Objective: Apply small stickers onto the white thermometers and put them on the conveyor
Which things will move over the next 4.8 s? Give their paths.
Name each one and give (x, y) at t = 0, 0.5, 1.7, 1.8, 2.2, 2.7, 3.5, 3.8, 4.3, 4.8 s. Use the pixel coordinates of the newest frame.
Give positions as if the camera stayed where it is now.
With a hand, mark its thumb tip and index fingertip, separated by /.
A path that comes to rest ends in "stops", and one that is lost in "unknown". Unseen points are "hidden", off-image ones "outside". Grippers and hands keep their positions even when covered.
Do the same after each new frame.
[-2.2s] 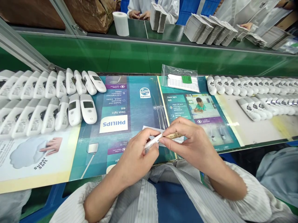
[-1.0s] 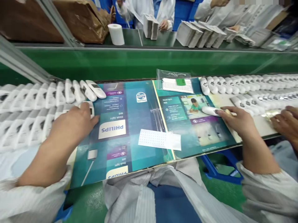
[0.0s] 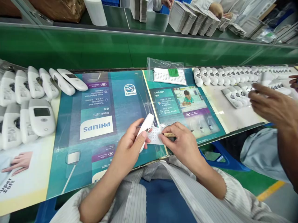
white thermometer: (145, 130) (147, 139) (143, 145) (143, 145) (143, 144) (143, 143) (153, 142) (177, 121) (203, 99) (203, 99)
white thermometer: (42, 117) (42, 117) (42, 117) (42, 117) (42, 117) (42, 117) (42, 117) (106, 110) (131, 114) (143, 125)
wooden-handled sticker pick: (169, 134) (168, 131) (161, 133) (161, 133) (161, 133) (161, 133) (176, 139) (177, 133) (178, 126) (167, 134)
left hand: (147, 129)/(146, 122) (148, 141)/(157, 136) (150, 144)/(152, 140) (150, 144)/(151, 139) (150, 143)/(151, 139) (149, 139)/(151, 139) (149, 141)/(152, 136) (107, 98)/(103, 98) (133, 111)/(132, 104) (147, 131)/(147, 121)
right hand: (162, 134)/(162, 135) (158, 135)/(159, 137) (153, 138)/(154, 139) (153, 138)/(154, 140) (152, 137)/(153, 139) (152, 137)/(153, 139) (159, 140)/(155, 133) unknown

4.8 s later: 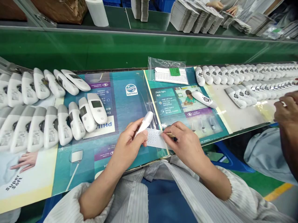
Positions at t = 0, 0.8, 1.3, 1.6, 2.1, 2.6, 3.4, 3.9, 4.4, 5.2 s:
white thermometer: (144, 125) (147, 144) (147, 151) (145, 151) (146, 151) (148, 150) (148, 149) (161, 148) (209, 102) (210, 106)
white thermometer: (97, 108) (97, 108) (97, 108) (97, 108) (97, 108) (97, 108) (97, 108) (97, 108) (114, 116) (143, 131)
wooden-handled sticker pick: (169, 134) (170, 133) (165, 137) (165, 138) (166, 137) (167, 137) (168, 137) (192, 140) (225, 104) (167, 134)
left hand: (148, 131)/(148, 121) (152, 146)/(158, 140) (153, 153)/(157, 151) (153, 152)/(159, 146) (154, 151)/(158, 149) (155, 151)/(159, 147) (157, 146)/(160, 144) (160, 148)/(165, 140) (102, 107)/(99, 99) (146, 135)/(144, 125)
right hand: (165, 133)/(164, 135) (159, 139)/(160, 141) (155, 145)/(155, 146) (155, 145)/(155, 145) (157, 144)/(157, 145) (158, 144)/(158, 145) (157, 143)/(157, 143) (173, 149)/(172, 140) (217, 103)/(216, 105) (163, 135)/(160, 134)

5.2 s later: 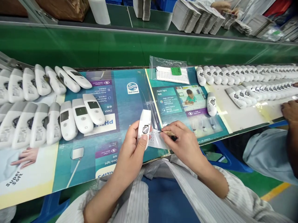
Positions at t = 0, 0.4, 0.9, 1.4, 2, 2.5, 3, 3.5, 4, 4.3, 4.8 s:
white thermometer: (144, 128) (145, 128) (145, 129) (145, 127) (145, 128) (145, 141) (144, 145) (145, 146) stops
left hand: (147, 133)/(145, 123) (146, 133)/(145, 122) (147, 133)/(146, 123) (149, 130)/(146, 119) (148, 132)/(147, 120) (150, 143)/(155, 137) (150, 146)/(154, 141) (150, 147)/(155, 143) stops
right hand: (164, 133)/(161, 132) (164, 132)/(161, 133) (160, 132)/(161, 133) (164, 131)/(161, 132) (160, 132)/(160, 133) (156, 138)/(156, 138) stops

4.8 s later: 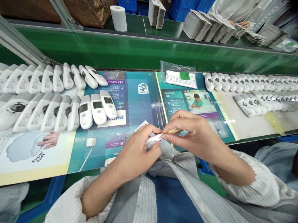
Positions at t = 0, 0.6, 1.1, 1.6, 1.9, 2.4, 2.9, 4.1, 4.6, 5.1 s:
white thermometer: (155, 141) (155, 137) (183, 127) (215, 104) (216, 100) (216, 100) hidden hidden hidden hidden
white thermometer: (108, 105) (108, 105) (108, 105) (108, 105) (115, 94) (145, 118) (145, 117) (147, 131) (148, 130) (164, 130)
wooden-handled sticker pick: (173, 131) (172, 130) (205, 125) (227, 105) (196, 112) (171, 119) (171, 118) (166, 125) (167, 125) (183, 131)
left hand: (158, 143)/(161, 140) (157, 135)/(162, 137) (166, 141)/(172, 128) (137, 113)/(136, 109) (115, 101)/(112, 95) (149, 118)/(147, 109) (149, 116)/(146, 107) (154, 133)/(162, 125) (155, 129)/(164, 124) (158, 131)/(168, 127)
right hand: (164, 135)/(162, 135) (167, 132)/(167, 133) (186, 127)/(187, 121) (219, 105)/(225, 106) (195, 114)/(191, 112) (167, 117)/(164, 119) (164, 118)/(165, 119) (158, 127)/(155, 128) (158, 127)/(155, 128) (164, 134)/(164, 124)

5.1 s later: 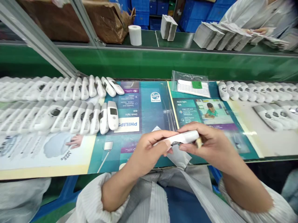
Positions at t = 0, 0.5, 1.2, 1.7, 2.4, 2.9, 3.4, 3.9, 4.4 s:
white thermometer: (179, 139) (225, 114) (230, 113) hidden hidden hidden hidden hidden hidden
white thermometer: (113, 115) (130, 120) (156, 128) (152, 127) (152, 127) (157, 127) (160, 141) (159, 144) (160, 145)
wooden-handled sticker pick: (198, 142) (240, 118) (181, 133) (174, 130) (174, 130) (183, 129) (179, 135) stops
left hand: (172, 140)/(182, 137) (123, 111)/(117, 114) (159, 129)/(152, 120) (154, 127)/(148, 120) (155, 127)/(149, 120) (159, 129)/(155, 118) (163, 144)/(171, 137) (163, 145)/(171, 140) (164, 147)/(171, 143)
right hand: (178, 143)/(177, 133) (229, 116)/(233, 118) (179, 132)/(174, 132) (168, 129)/(167, 130) (169, 129)/(168, 130) (171, 129)/(173, 131) (170, 137)/(168, 138) (169, 140)/(167, 141) (169, 140)/(168, 141)

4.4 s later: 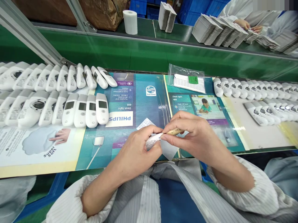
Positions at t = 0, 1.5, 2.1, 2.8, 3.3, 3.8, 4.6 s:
white thermometer: (155, 140) (165, 134) (209, 115) (218, 111) (218, 111) (218, 111) hidden
white thermometer: (102, 108) (102, 108) (100, 99) (156, 124) (136, 132) (134, 134) (136, 126)
wooden-handled sticker pick: (173, 132) (191, 120) (232, 118) (174, 139) (170, 144) (170, 129) (171, 122)
left hand: (159, 142)/(166, 138) (159, 134)/(167, 135) (110, 102)/(104, 102) (162, 131)/(160, 119) (142, 132)/(138, 125) (137, 130)/(138, 124) (140, 127)/(139, 118)
right hand: (164, 135)/(163, 136) (177, 127)/(176, 117) (217, 116)/(218, 116) (174, 142)/(168, 141) (162, 143)/(162, 136) (165, 124)/(160, 124) (160, 121)/(162, 123)

